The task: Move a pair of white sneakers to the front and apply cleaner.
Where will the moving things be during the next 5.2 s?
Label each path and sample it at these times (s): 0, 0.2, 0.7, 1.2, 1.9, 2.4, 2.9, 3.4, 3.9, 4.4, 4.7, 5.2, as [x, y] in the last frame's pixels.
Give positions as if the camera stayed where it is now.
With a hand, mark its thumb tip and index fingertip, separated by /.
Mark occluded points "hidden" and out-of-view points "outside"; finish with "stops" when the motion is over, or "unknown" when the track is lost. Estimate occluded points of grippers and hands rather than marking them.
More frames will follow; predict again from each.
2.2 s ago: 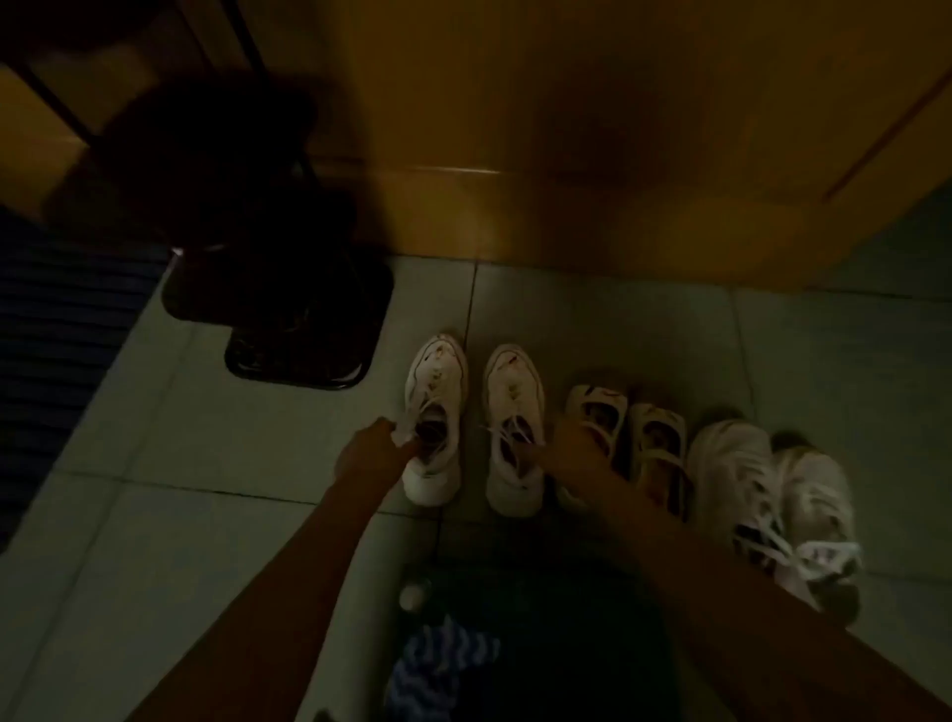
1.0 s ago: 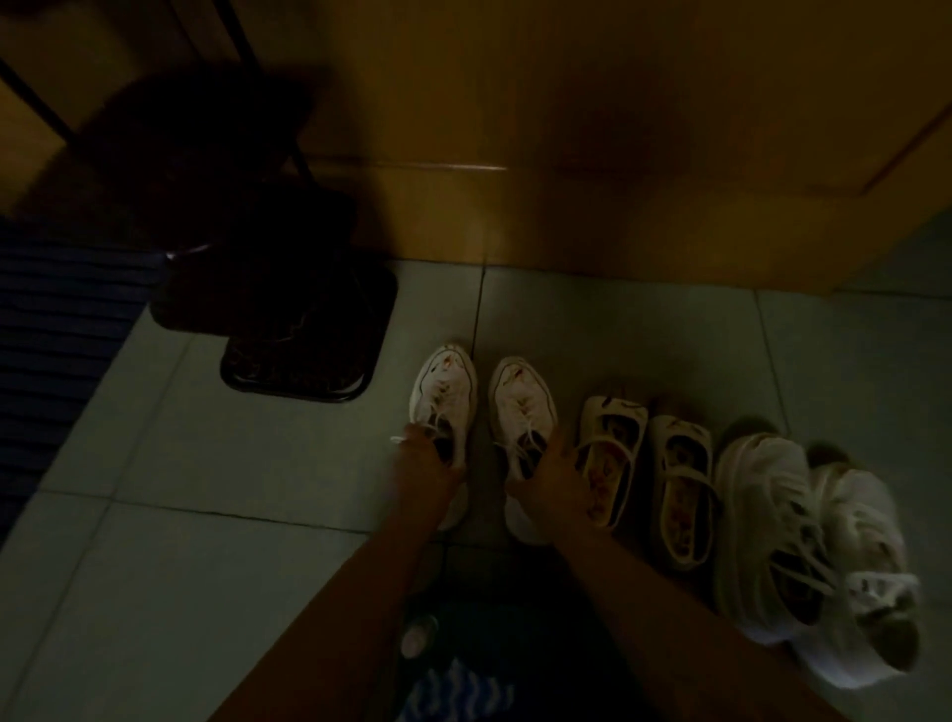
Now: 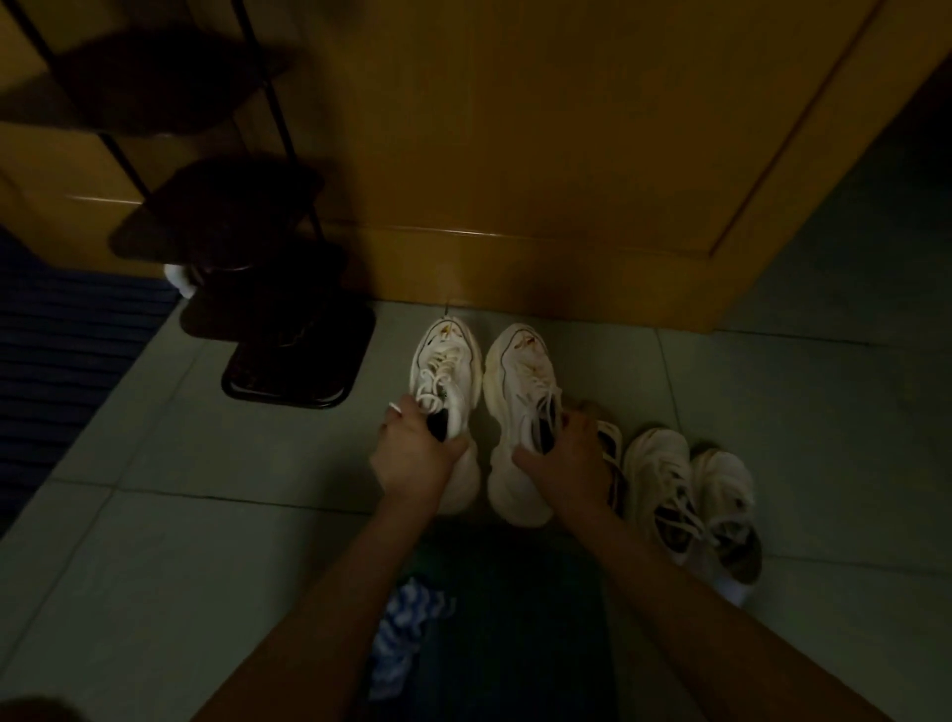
white sneaker with dark trim: [446, 405] [468, 460] [480, 606] [487, 621] [484, 643] stops
white sneaker with dark trim: [522, 417] [556, 477] [577, 636] [584, 650] [582, 671] stops
small clear spray bottle with white nozzle: [382, 556] [382, 556] [382, 556] [382, 556] [379, 555] [381, 539] [480, 473] [512, 491] [518, 495] hidden hidden hidden
left hand: [468, 432]/[414, 405] [494, 498]/[438, 470] [516, 661]/[453, 610] [524, 692]/[457, 625] [391, 559]/[367, 554] [381, 535]/[380, 531] [475, 477]/[471, 454] [507, 495]/[499, 474] [449, 524]/[449, 516] [442, 547]/[445, 543] [430, 558]/[429, 542] [431, 556]/[430, 544]
right hand: [511, 448]/[564, 411] [538, 502]/[600, 463] [559, 655]/[597, 635] [557, 670]/[602, 646] [489, 560]/[495, 522] [474, 546]/[461, 516] [475, 491]/[459, 489] [507, 458]/[487, 512] [498, 475]/[525, 513] [476, 493]/[522, 522] [473, 489]/[507, 517] [468, 505]/[506, 529]

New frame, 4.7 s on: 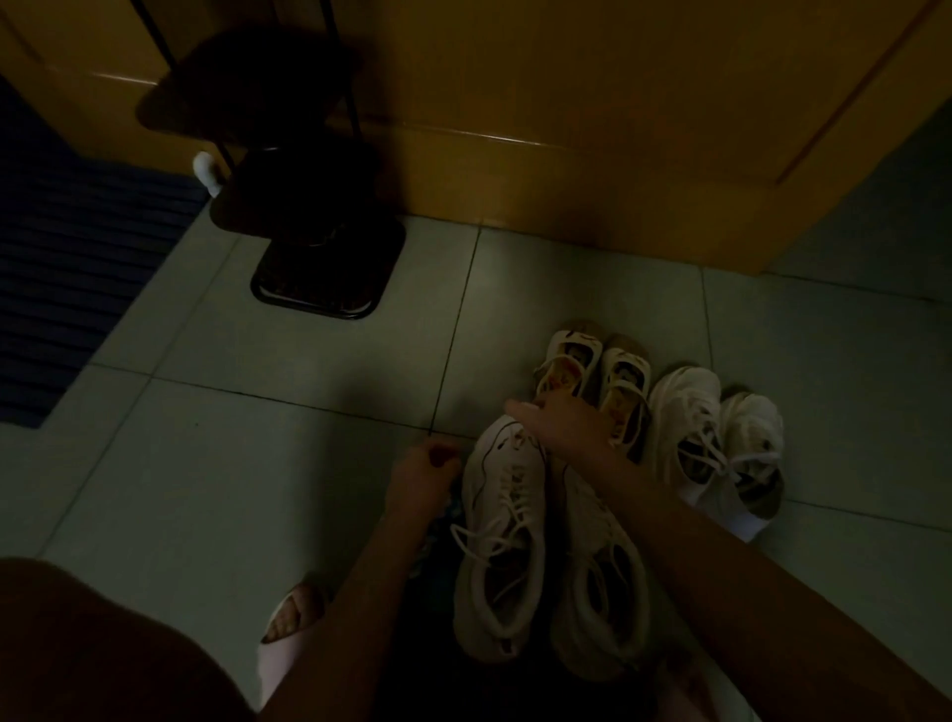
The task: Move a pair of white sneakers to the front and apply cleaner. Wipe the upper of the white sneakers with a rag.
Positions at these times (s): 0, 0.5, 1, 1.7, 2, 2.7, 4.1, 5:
small clear spray bottle with white nozzle: hidden hidden hidden hidden hidden [416, 434] [420, 458] [420, 458]
blue and white zigzag rag: [439, 529] [439, 529] [439, 529] [439, 529] [439, 529] [403, 549] [542, 398] [490, 452]
left hand: [454, 458]/[453, 445] [455, 456]/[454, 447] [461, 456]/[467, 447] [440, 471]/[438, 457] [428, 488]/[410, 472] [410, 509]/[400, 505] [523, 482]/[486, 462] [529, 492]/[489, 471]
right hand: [501, 398]/[533, 427] [495, 412]/[531, 439] [573, 401]/[598, 430] [592, 411]/[607, 450] [573, 405]/[602, 448] [409, 442]/[415, 436] [543, 383]/[548, 363] [494, 452]/[484, 439]

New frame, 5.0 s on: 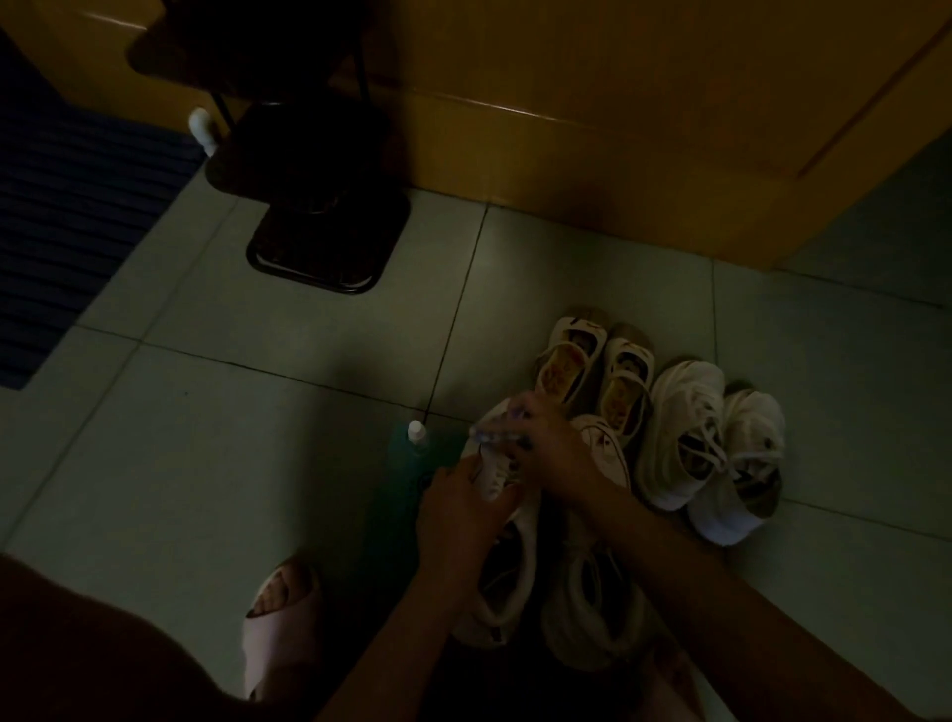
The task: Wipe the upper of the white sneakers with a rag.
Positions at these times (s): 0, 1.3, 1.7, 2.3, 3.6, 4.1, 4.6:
blue and white zigzag rag: [495, 438] [512, 398] [502, 399] [495, 403] [498, 412] [498, 402] [490, 415]
left hand: [529, 480]/[487, 457] [517, 480]/[478, 457] [523, 479]/[478, 453] [517, 477]/[477, 457] [523, 476]/[453, 452] [518, 481]/[472, 469] [515, 478]/[473, 465]
right hand: [494, 437]/[484, 423] [529, 395]/[524, 395] [527, 388]/[521, 384] [517, 396]/[511, 389] [516, 397]/[511, 390] [514, 396]/[509, 390] [501, 410]/[496, 403]

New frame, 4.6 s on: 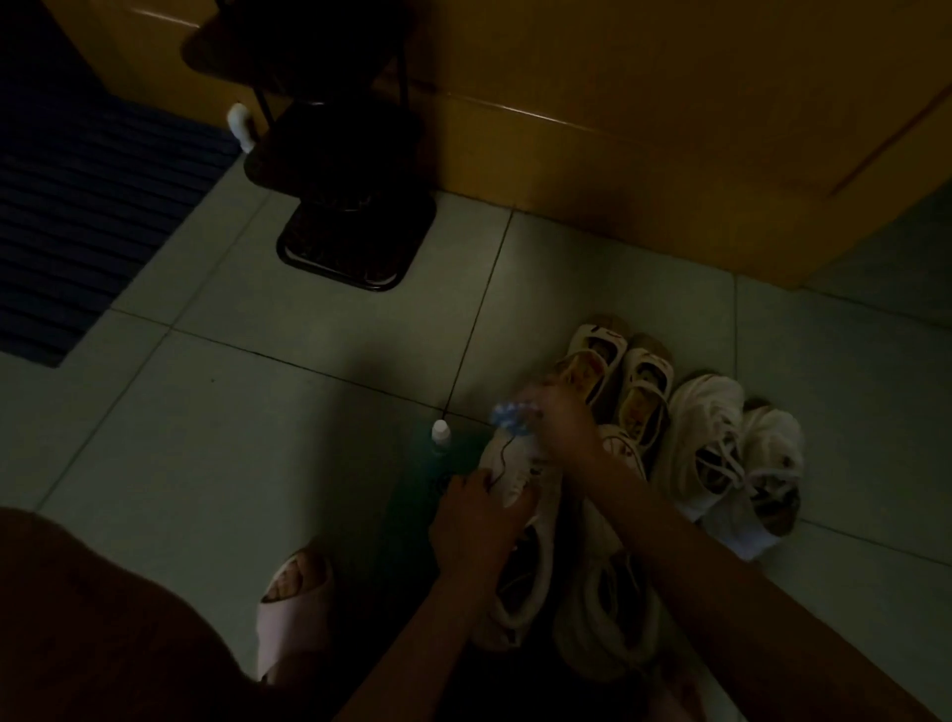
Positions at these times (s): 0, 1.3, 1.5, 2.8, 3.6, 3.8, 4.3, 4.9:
white sneaker with dark trim: [519, 529] [505, 528] [506, 525] [503, 525] [498, 528] stops
blue and white zigzag rag: [513, 417] [540, 416] [536, 450] [520, 503] [511, 495] [510, 518] [513, 498] [537, 413]
left hand: [535, 480]/[492, 466] [492, 478]/[486, 471] [483, 475]/[484, 473] [469, 472]/[477, 479] [475, 490]/[465, 464] [470, 487]/[460, 466] [476, 487]/[466, 466] [478, 485]/[467, 464]
right hand: [522, 413]/[517, 406] [550, 414]/[543, 403] [542, 459]/[538, 445] [525, 509]/[523, 496] [512, 515]/[519, 491] [512, 540]/[507, 521] [508, 521]/[501, 513] [535, 438]/[536, 390]

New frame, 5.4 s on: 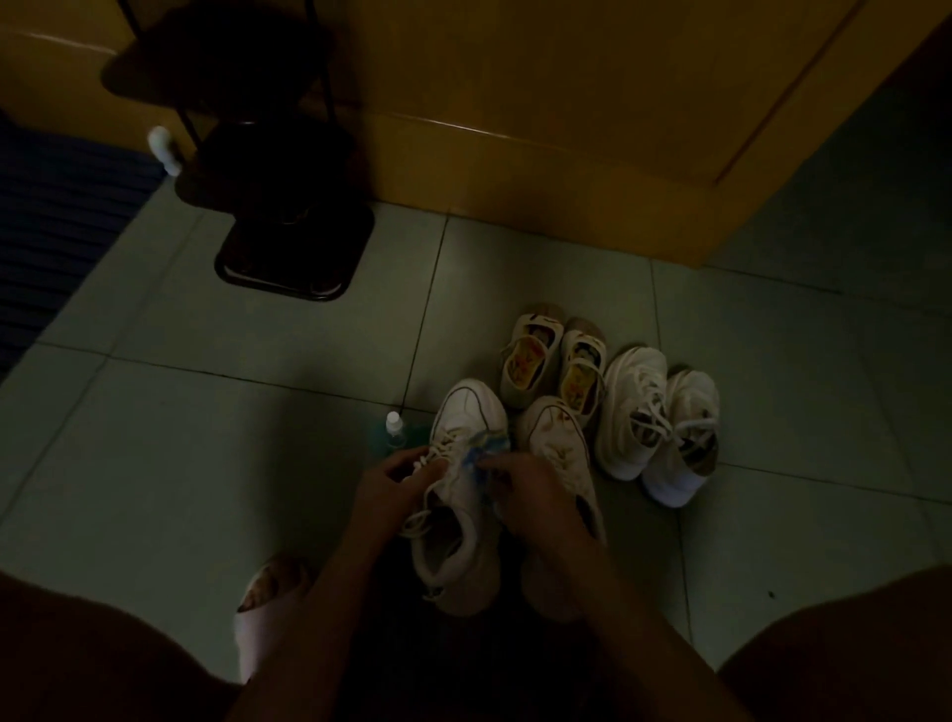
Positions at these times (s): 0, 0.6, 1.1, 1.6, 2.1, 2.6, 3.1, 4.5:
white sneaker with dark trim: [461, 494] [470, 493] [476, 478] [475, 486] [472, 483] [472, 491] [471, 505] [466, 494]
blue and white zigzag rag: [485, 454] [473, 390] [481, 379] [447, 391] [499, 399] [470, 388] [438, 441] [453, 451]
left hand: [441, 464]/[431, 449] [461, 456]/[443, 443] [478, 458]/[453, 438] [484, 456]/[459, 444] [474, 461]/[450, 443] [481, 460]/[450, 444] [432, 428]/[435, 418] [457, 492]/[461, 463]
right hand: [490, 471]/[476, 466] [476, 391]/[475, 376] [487, 363]/[487, 363] [462, 398]/[456, 389] [495, 405]/[493, 409] [473, 407]/[462, 400] [452, 422]/[436, 409] [478, 499]/[484, 445]

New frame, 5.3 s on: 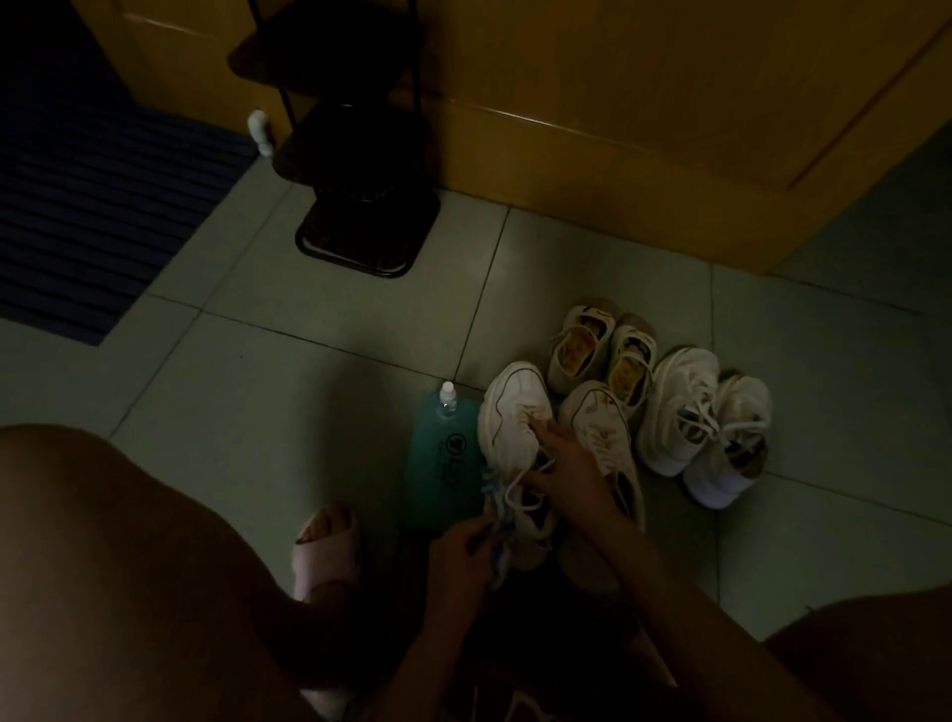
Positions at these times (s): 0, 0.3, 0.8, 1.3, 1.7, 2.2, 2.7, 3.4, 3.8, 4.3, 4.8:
white sneaker with dark trim: [516, 460] [519, 460] [519, 462] [531, 462] [531, 462] [529, 467] [539, 456] [522, 448] [518, 449] [515, 457] [509, 463]
blue and white zigzag rag: [497, 521] [502, 511] [513, 546] [484, 513] [542, 500] [605, 495] [574, 490] [552, 497] [527, 508] [534, 516] [540, 519]
left hand: [496, 527]/[501, 521] [509, 515]/[515, 511] [505, 550]/[502, 534] [479, 500]/[487, 502] [523, 453]/[542, 460] [539, 537]/[537, 488] [536, 472]/[535, 469] [512, 456]/[513, 458] [510, 470]/[510, 467] [502, 486]/[507, 486] [498, 512]/[494, 483]
right hand: [513, 470]/[530, 412] [516, 469]/[530, 410] [513, 471]/[529, 414] [541, 448]/[528, 424] [541, 491]/[535, 470] [614, 485]/[620, 457] [573, 482]/[581, 461] [561, 488]/[578, 458] [539, 508]/[545, 482] [545, 522]/[542, 481] [556, 520]/[549, 493]

